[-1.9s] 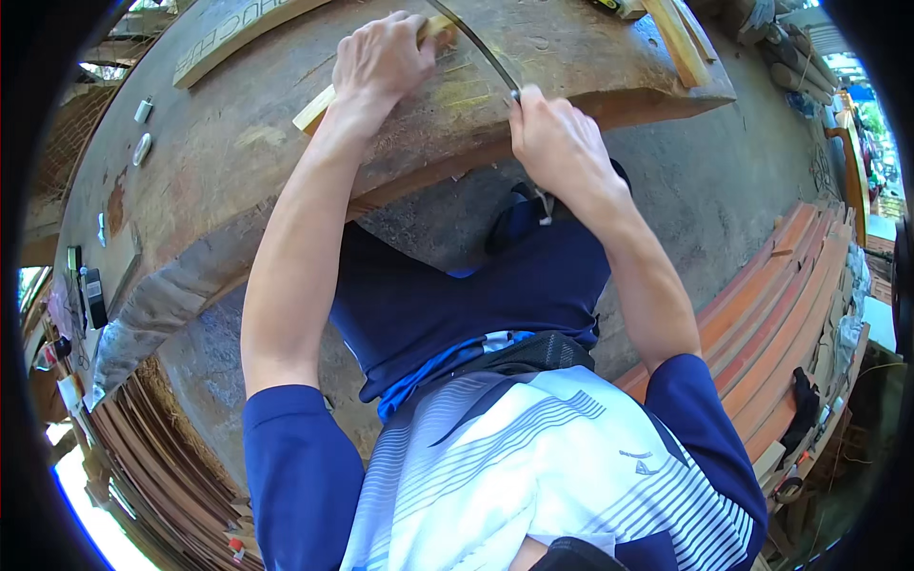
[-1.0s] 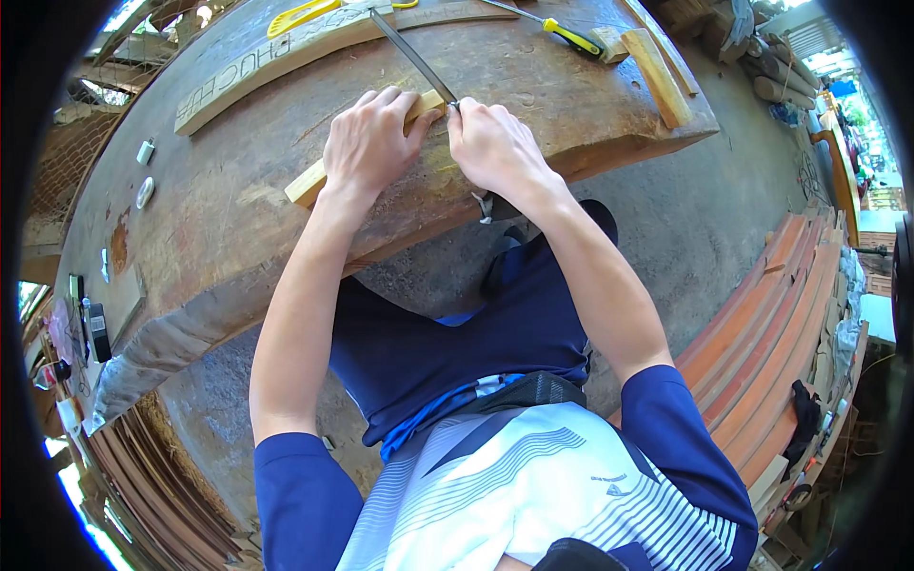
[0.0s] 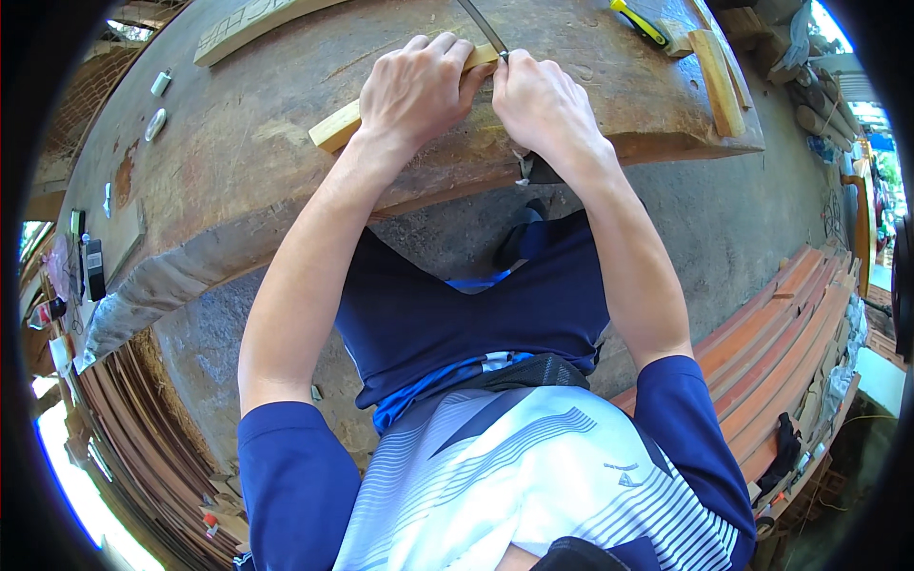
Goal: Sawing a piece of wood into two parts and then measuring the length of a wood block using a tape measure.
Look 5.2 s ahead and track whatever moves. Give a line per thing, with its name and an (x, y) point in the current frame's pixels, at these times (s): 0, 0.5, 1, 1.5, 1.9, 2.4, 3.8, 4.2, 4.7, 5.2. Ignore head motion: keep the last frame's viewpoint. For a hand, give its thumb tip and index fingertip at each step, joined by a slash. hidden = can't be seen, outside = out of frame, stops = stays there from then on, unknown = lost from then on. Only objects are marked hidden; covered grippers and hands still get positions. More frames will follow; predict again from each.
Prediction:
narrow-bladed hand saw: (497, 44) (577, 166) (517, 64) (488, 36) (484, 32) (493, 44) (495, 42) (537, 120) (602, 212) (513, 66)
short yellowish wood block: (403, 93) (402, 79) (399, 81) (393, 77) (393, 75) (397, 73) (395, 75) (389, 64) (378, 59) (388, 77)
left hand: (485, 67)/(461, 58) (480, 52)/(453, 40) (474, 54)/(448, 45) (462, 48)/(441, 42) (468, 51)/(438, 42) (474, 57)/(441, 39) (474, 47)/(448, 40) (466, 37)/(442, 25) (439, 11)/(423, 12) (459, 50)/(441, 30)
right hand: (507, 68)/(517, 79) (592, 211)/(597, 217) (523, 85)/(531, 106) (501, 67)/(507, 79) (494, 60)/(503, 68) (498, 69)/(511, 81) (503, 66)/(514, 79) (545, 151)/(554, 164) (609, 250)/(610, 262) (523, 90)/(529, 106)

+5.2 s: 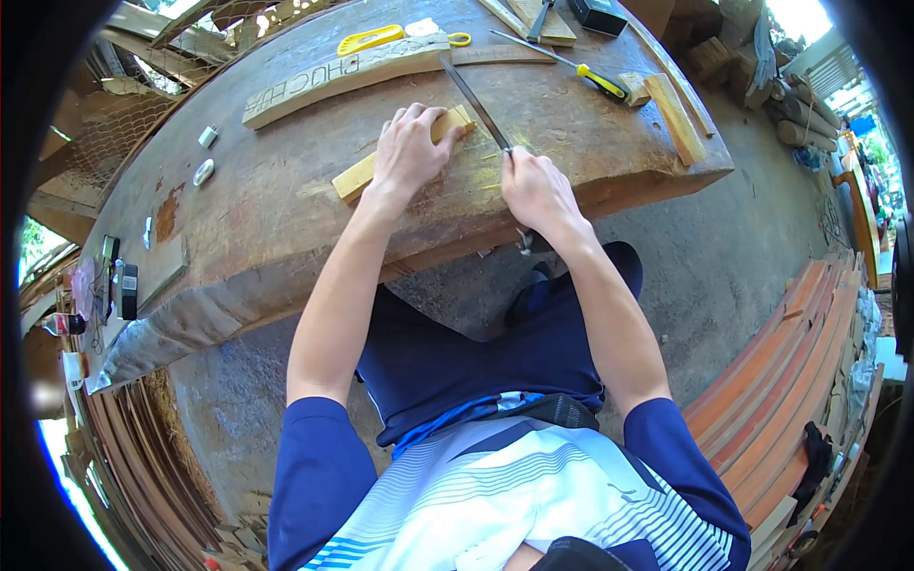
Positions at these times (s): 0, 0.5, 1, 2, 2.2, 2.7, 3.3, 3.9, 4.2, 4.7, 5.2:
narrow-bladed hand saw: (498, 137) (484, 137) (487, 141) (559, 186) (503, 156) (503, 183) (515, 203) (475, 176) (505, 195) (495, 171) (516, 187)
short yellowish wood block: (403, 153) (402, 157) (401, 157) (393, 151) (400, 160) (397, 162) (391, 156) (380, 170) (395, 166) (410, 176) (384, 163)
left hand: (457, 128)/(442, 112) (456, 137)/(437, 116) (456, 136)/(435, 116) (445, 126)/(425, 109) (454, 144)/(435, 124) (452, 140)/(432, 120) (438, 133)/(422, 113) (431, 145)/(416, 125) (453, 147)/(437, 125) (465, 156)/(453, 133) (432, 138)/(417, 115)
right hand: (508, 156)/(515, 169) (494, 159)/(505, 170) (499, 160)/(510, 172) (570, 225)/(578, 241) (513, 179)/(525, 192) (507, 201)/(521, 211) (521, 232)/(534, 245) (487, 209)/(502, 216) (512, 220)/(525, 230) (505, 200)/(519, 208) (520, 211)/(535, 223)

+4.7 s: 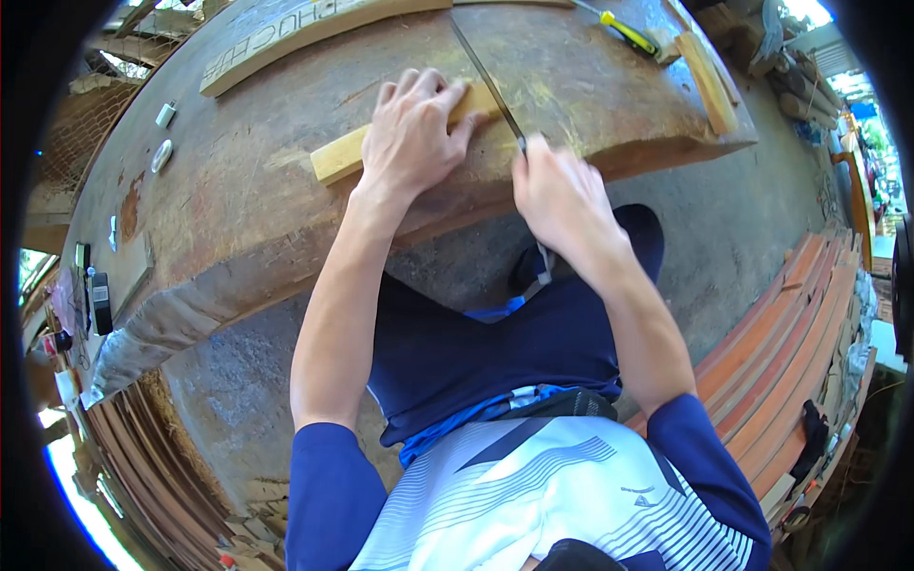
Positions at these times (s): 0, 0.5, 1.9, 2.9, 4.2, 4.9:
narrow-bladed hand saw: (513, 124) (538, 145) (515, 161) (494, 83) (475, 95) (628, 185)
short yellowish wood block: (404, 131) (370, 117) (368, 110) (389, 116) (386, 140) (352, 100)
left hand: (473, 106)/(457, 79) (430, 84)/(410, 59) (424, 85)/(409, 67) (453, 91)/(431, 63) (457, 109)/(431, 84) (418, 68)/(392, 47)
right hand: (525, 161)/(541, 170) (545, 174)/(559, 189) (514, 179)/(530, 195) (511, 105)/(520, 123) (486, 120)/(500, 136) (621, 217)/(621, 233)

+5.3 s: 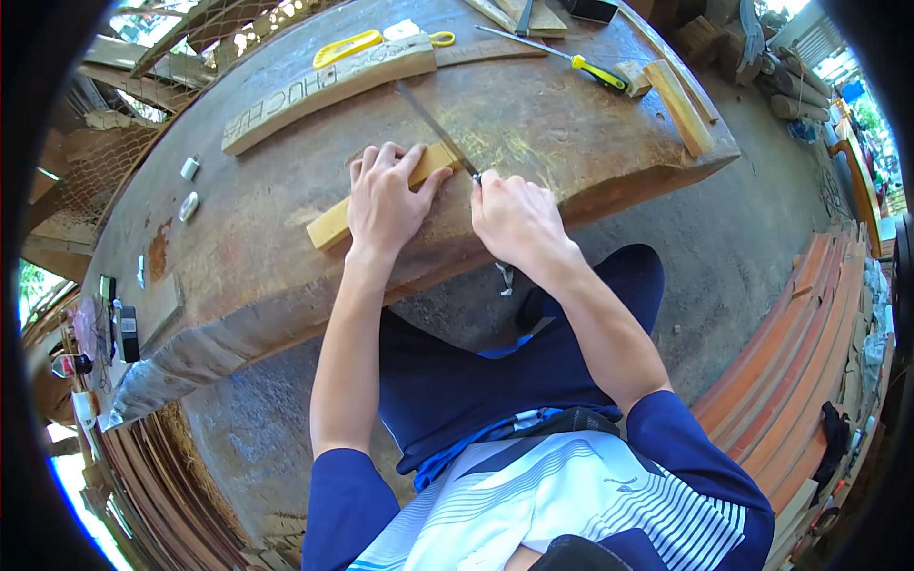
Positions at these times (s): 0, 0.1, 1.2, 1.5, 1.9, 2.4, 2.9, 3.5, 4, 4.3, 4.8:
narrow-bladed hand saw: (468, 166) (459, 169) (526, 188) (507, 160) (462, 142) (451, 130) (446, 129) (542, 226) (527, 183) (472, 144) (467, 143)
short yellowish wood block: (381, 194) (379, 197) (387, 187) (377, 169) (378, 177) (378, 177) (374, 175) (387, 161) (383, 176) (395, 196) (396, 199)
left hand: (445, 171)/(420, 147) (442, 172)/(418, 149) (453, 152)/(436, 140) (432, 146)/(421, 133) (441, 152)/(423, 141) (443, 148)/(423, 138) (437, 147)/(421, 135) (442, 132)/(424, 124) (436, 142)/(418, 132) (456, 162)/(436, 149) (459, 164)/(437, 150)
right hand: (478, 183)/(492, 198) (473, 188)/(487, 203) (544, 210)/(551, 221) (514, 180)/(525, 197) (471, 160)/(488, 174) (466, 154)/(479, 165) (462, 161)/(470, 161) (556, 256)/(570, 264) (539, 211)/(553, 221) (485, 168)/(500, 178) (483, 167)/(494, 174)

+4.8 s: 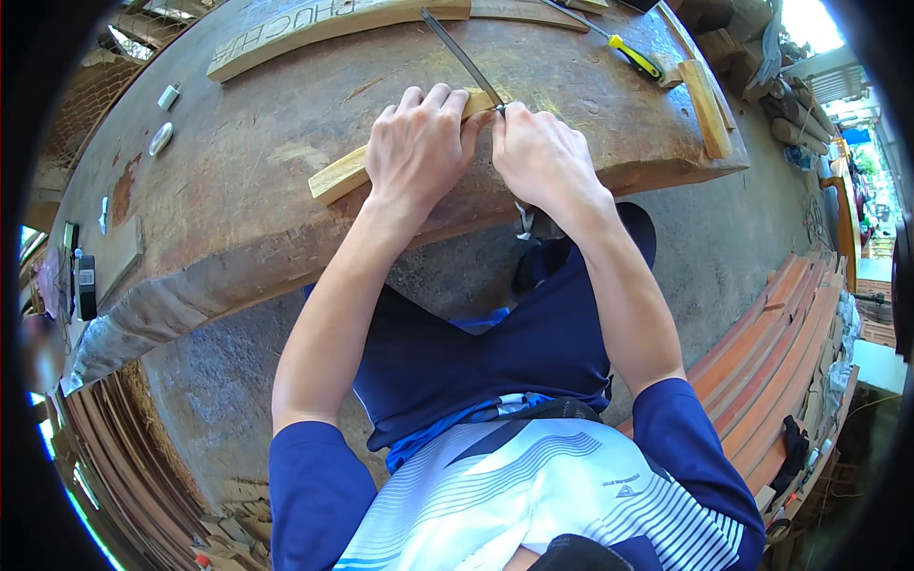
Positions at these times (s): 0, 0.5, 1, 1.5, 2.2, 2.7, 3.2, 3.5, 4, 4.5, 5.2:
narrow-bladed hand saw: (493, 96) (621, 249) (494, 95) (482, 81) (626, 219) (513, 173) (484, 111) (472, 102) (516, 124) (528, 128) (507, 106)
short yellowish wood block: (401, 144) (399, 123) (397, 135) (394, 135) (375, 119) (388, 128) (386, 127) (385, 125) (416, 132) (427, 128) (407, 125)
left hand: (481, 116)/(457, 98) (470, 94)/(448, 80) (474, 103)/(452, 87) (473, 103)/(449, 89) (454, 82)/(430, 78) (461, 110)/(437, 99) (458, 114)/(436, 86) (454, 115)/(434, 85) (491, 124)/(471, 92) (499, 116)/(478, 87) (482, 108)/(458, 80)
right hand: (508, 124)/(515, 134) (620, 284)/(622, 295) (506, 118)/(517, 135) (494, 108)/(504, 122) (635, 257)/(635, 274) (521, 200)/(525, 213) (497, 143)/(501, 154) (485, 140)/(491, 145) (519, 153)/(532, 167) (535, 159)/(545, 167) (521, 136)/(527, 150)

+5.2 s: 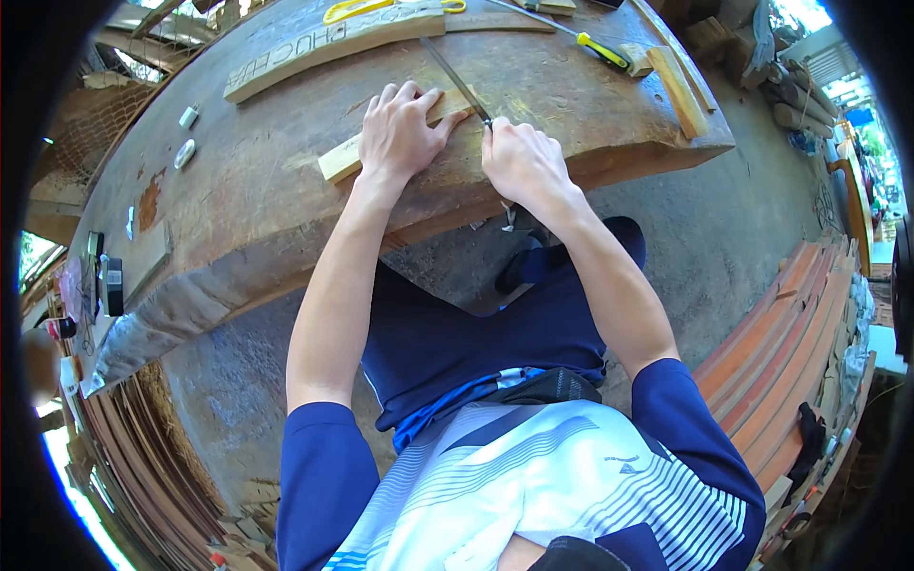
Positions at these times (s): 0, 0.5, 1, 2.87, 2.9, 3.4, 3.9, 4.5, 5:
narrow-bladed hand saw: (478, 110) (493, 138) (493, 169) (456, 113) (462, 119) (526, 141) (438, 103) (508, 204) (495, 142)
short yellowish wood block: (396, 134) (383, 124) (358, 114) (381, 145) (380, 141) (367, 137) (368, 149) (362, 137) (369, 141)
left hand: (458, 113)/(436, 91) (441, 104)/(420, 84) (412, 91)/(394, 72) (440, 124)/(424, 100) (440, 121)/(423, 97) (422, 112)/(401, 91) (429, 123)/(409, 103) (416, 108)/(397, 88) (422, 110)/(407, 99)
right hand: (492, 134)/(501, 147) (505, 163)/(515, 170) (513, 205)/(525, 211) (472, 145)/(483, 147) (477, 149)/(487, 151) (540, 169)/(548, 182) (452, 128)/(462, 138) (525, 241)/(537, 247) (502, 167)/(514, 183)

